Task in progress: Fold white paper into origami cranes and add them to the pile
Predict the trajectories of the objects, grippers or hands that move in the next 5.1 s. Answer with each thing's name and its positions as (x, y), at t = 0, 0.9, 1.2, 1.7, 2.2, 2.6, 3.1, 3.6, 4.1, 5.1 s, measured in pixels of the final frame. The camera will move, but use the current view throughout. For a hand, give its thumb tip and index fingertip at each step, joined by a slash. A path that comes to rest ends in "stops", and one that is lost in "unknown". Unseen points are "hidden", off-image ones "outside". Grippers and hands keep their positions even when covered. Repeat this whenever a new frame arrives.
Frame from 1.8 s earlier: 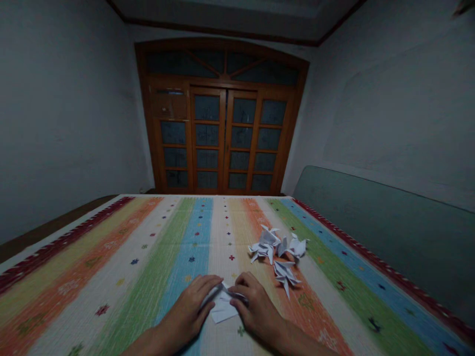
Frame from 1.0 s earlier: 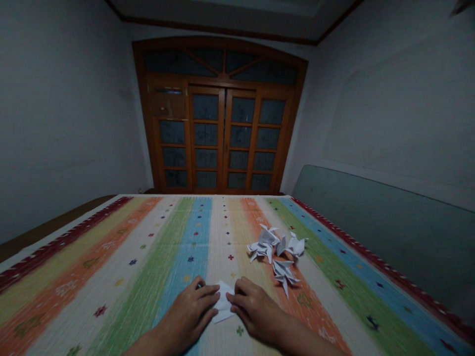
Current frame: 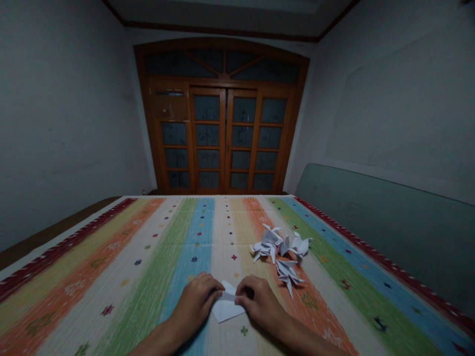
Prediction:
white origami paper: (227, 302) (228, 301) (229, 301) (227, 299) (229, 286) (225, 282) (228, 291) (219, 286) (217, 293) (229, 302)
left hand: (220, 291)/(224, 295) (219, 292)/(223, 293) (220, 293)/(228, 292) (221, 293)/(223, 299) (215, 278)/(216, 284) (219, 278)/(214, 281) (228, 287)/(221, 292) (226, 285)/(222, 284) (223, 294)/(222, 287) (219, 313)/(234, 304)
right hand: (239, 301)/(237, 301) (240, 298)/(238, 299) (240, 300)/(235, 298) (238, 298)/(234, 294) (252, 294)/(248, 281) (244, 294)/(234, 281) (247, 296)/(235, 295) (233, 306)/(220, 296) (244, 306)/(224, 292) (248, 310)/(230, 301)

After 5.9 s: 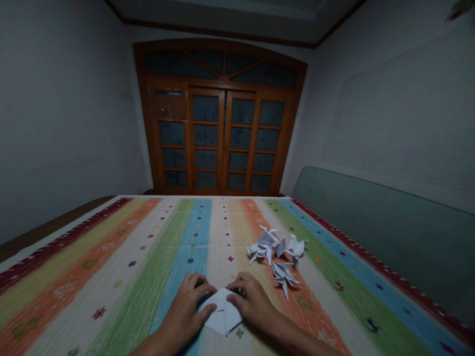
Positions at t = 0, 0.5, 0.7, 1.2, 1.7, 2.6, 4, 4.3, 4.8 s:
left hand: (212, 305)/(218, 297) (209, 307)/(216, 314) (211, 313)/(217, 314) (216, 335)/(224, 314) (218, 337)/(221, 315) (213, 313)/(222, 316) (215, 314)/(222, 313) (216, 310)/(217, 318) (211, 303)/(210, 311)
right hand: (231, 297)/(224, 293) (236, 302)/(227, 304) (234, 310)/(227, 311) (227, 348)/(220, 316) (226, 337)/(225, 330) (230, 321)/(227, 317) (232, 319)/(228, 320) (230, 315)/(227, 311) (230, 302)/(228, 305)

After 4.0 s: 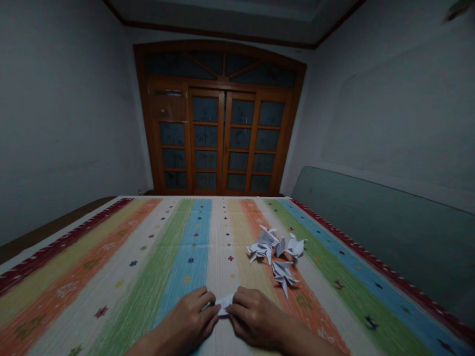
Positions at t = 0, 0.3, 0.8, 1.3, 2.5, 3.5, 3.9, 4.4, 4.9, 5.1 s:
white origami paper: (224, 305) (223, 304) (220, 304) (220, 303) (220, 304) (227, 301) (224, 309) (222, 298) (219, 296) (219, 295)
left hand: (216, 313)/(222, 312) (217, 309)/(217, 317) (212, 302)/(211, 310) (210, 305)/(206, 311) (214, 310)/(216, 315) (226, 318)/(219, 314) (224, 307)/(218, 311) (222, 301)/(215, 289) (221, 294)/(214, 310) (217, 290)/(216, 314)
right hand: (233, 318)/(229, 318) (231, 314)/(227, 310) (230, 301)/(228, 304) (232, 300)/(230, 303) (232, 307)/(228, 306) (241, 309)/(229, 308) (241, 307)/(232, 313) (237, 301)/(231, 306) (230, 302)/(225, 295) (232, 307)/(227, 292)

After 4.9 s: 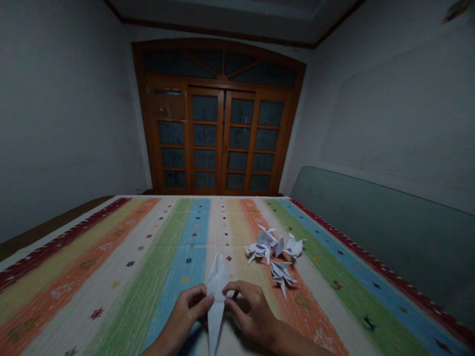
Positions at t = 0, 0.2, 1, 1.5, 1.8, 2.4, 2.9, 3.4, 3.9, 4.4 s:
white origami paper: (217, 298) (217, 297) (220, 297) (220, 298) (219, 301) (219, 289) (218, 285) (217, 290) (220, 296) (222, 303)
left hand: (219, 296)/(212, 312) (215, 291)/(214, 315) (215, 295)/(217, 281) (218, 300)/(220, 302) (218, 302)/(218, 303) (217, 292)/(214, 291) (215, 294)/(206, 282) (215, 301)/(206, 283) (217, 308)/(219, 312) (214, 312)/(221, 312)
right hand: (228, 304)/(223, 297) (231, 308)/(225, 293) (225, 304)/(227, 307) (222, 304)/(229, 309) (219, 307)/(229, 303) (218, 299)/(220, 303) (219, 301)/(226, 309) (217, 303)/(223, 277) (227, 306)/(220, 306) (230, 310)/(222, 315)

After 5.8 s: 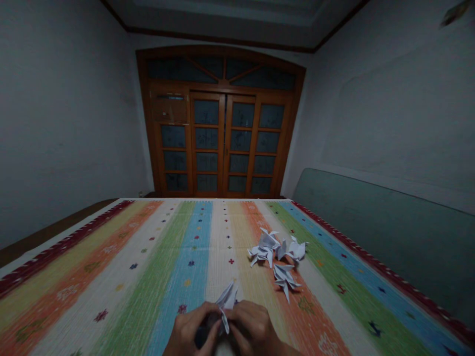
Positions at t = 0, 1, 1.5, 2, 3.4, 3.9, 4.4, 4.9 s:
white origami paper: (226, 305) (223, 312) (228, 308) (220, 306) (222, 313) (219, 307) (223, 314) (223, 312)
left hand: (217, 322)/(223, 318) (220, 335)/(235, 312) (217, 327)/(226, 324) (217, 310)/(213, 313) (224, 325)/(212, 303) (224, 314)/(208, 298) (228, 324)/(217, 306) (227, 319)/(218, 306)
right hand: (230, 323)/(222, 322) (228, 327)/(222, 326) (231, 328)/(222, 324) (236, 319)/(231, 312) (230, 318)/(226, 318) (240, 300)/(236, 283) (238, 308)/(234, 301) (236, 307)/(233, 310)

